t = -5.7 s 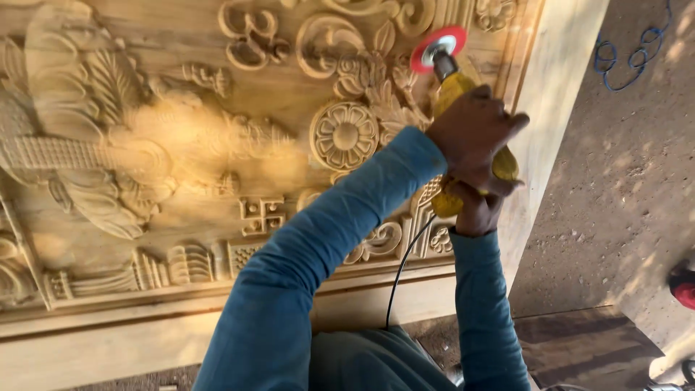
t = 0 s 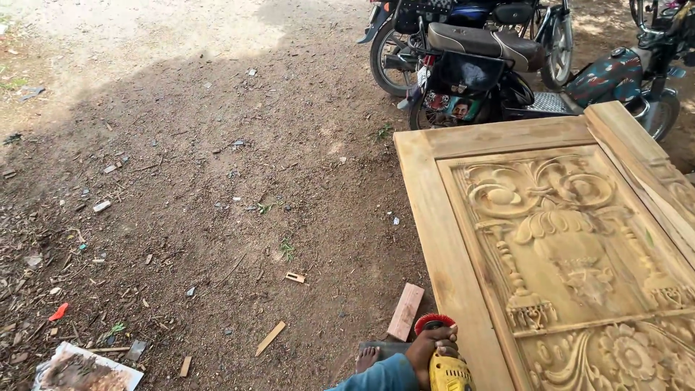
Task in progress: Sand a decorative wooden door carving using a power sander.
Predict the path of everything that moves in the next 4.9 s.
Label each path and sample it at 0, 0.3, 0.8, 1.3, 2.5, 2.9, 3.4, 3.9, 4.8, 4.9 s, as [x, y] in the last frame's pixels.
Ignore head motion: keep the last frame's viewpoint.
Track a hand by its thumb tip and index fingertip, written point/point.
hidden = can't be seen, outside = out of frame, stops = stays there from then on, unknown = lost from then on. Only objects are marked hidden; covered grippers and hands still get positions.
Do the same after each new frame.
yellow power drill with red sanding wheel: [447, 369] [444, 376] outside [463, 382] outside outside outside outside outside outside
left hand: [452, 328]/[449, 337] [447, 328]/[444, 336] [441, 331]/[438, 340] [467, 314]/[464, 322] [614, 373]/outside outside outside outside outside outside
right hand: outside/[467, 376] [452, 382]/[447, 357] outside outside outside outside outside outside outside outside

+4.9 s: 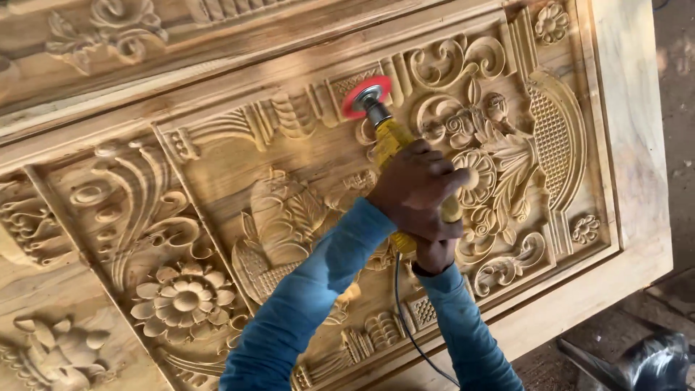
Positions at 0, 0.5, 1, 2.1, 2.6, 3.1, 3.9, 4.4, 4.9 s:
yellow power drill with red sanding wheel: [404, 165] [404, 168] [432, 149] [380, 159] [372, 150] [376, 131] [404, 150] [399, 159] [366, 178]
left hand: [458, 229]/[461, 179] [461, 236]/[469, 183] [482, 203]/[494, 153] [442, 205]/[426, 160] [442, 201]/[419, 137] [458, 137]/[420, 110] [476, 170]/[438, 143] [465, 199]/[435, 163] [424, 229]/[397, 190]
right hand: [406, 222]/[415, 206] [412, 228]/[414, 218] [415, 203]/[411, 195] [387, 205]/[392, 199] [399, 197]/[406, 157] [424, 174]/[415, 160] [448, 191]/[442, 181] [441, 205]/[434, 201] [397, 220]/[391, 217]

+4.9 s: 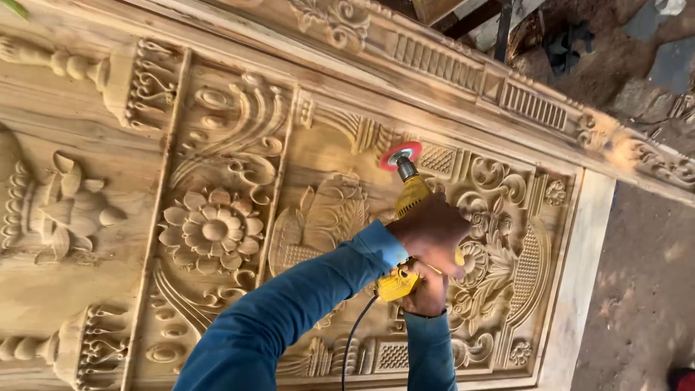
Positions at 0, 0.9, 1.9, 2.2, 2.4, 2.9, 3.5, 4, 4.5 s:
yellow power drill with red sanding wheel: [419, 215] [409, 198] [406, 179] [404, 183] [401, 187] [401, 179] [390, 185] [355, 191] [380, 193]
left hand: [460, 269]/[447, 233] [456, 244]/[443, 206] [455, 231]/[440, 196] [447, 243]/[433, 206] [444, 248]/[430, 206] [451, 234]/[445, 186] [438, 242]/[427, 199] [404, 244]/[393, 204] [432, 243]/[413, 206]
right hand: [416, 262]/[412, 257] [405, 249]/[407, 248] [405, 231]/[406, 222] [403, 242]/[403, 236] [399, 242]/[397, 240] [407, 249]/[402, 238] [397, 248]/[395, 244] [357, 250]/[358, 238] [402, 257]/[393, 249]

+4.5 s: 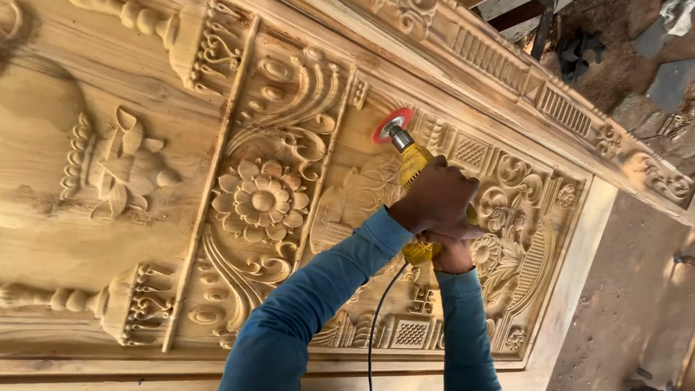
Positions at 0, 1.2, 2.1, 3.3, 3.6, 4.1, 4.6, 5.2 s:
yellow power drill with red sanding wheel: [426, 182] [427, 185] [361, 170] [409, 188] [465, 190] [533, 231] [553, 229] [551, 227]
left hand: [480, 234]/[464, 198] [482, 231]/[464, 199] [378, 236]/[383, 198] [446, 224]/[439, 200] [491, 230]/[492, 206] [562, 276]/[562, 249] [587, 276]/[584, 248] [593, 272]/[582, 246]
right hand: [433, 244]/[427, 237] [431, 237]/[432, 222] [334, 213]/[337, 204] [381, 221]/[386, 213] [426, 215]/[434, 205] [503, 258]/[504, 250] [530, 264]/[532, 253] [540, 265]/[545, 252]

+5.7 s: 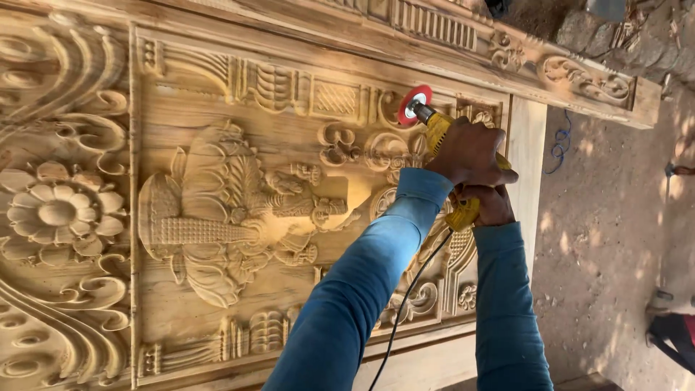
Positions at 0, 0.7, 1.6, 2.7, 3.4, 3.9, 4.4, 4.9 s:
yellow power drill with red sanding wheel: [454, 148] [434, 168] [418, 148] [452, 131] [454, 157] [451, 175] [475, 181] [458, 153]
left hand: [511, 179]/[490, 153] [473, 212]/[464, 180] [463, 190]/[452, 158] [516, 150]/[492, 131] [499, 202]/[490, 170] [497, 221]/[487, 188] [515, 226]/[509, 195] [497, 198]/[490, 167]
right hand: [464, 194]/[464, 177] [424, 208]/[426, 198] [419, 192]/[424, 181] [489, 142]/[470, 138] [450, 202]/[452, 191] [448, 220]/[451, 207] [460, 221]/[462, 210] [445, 196]/[447, 186]

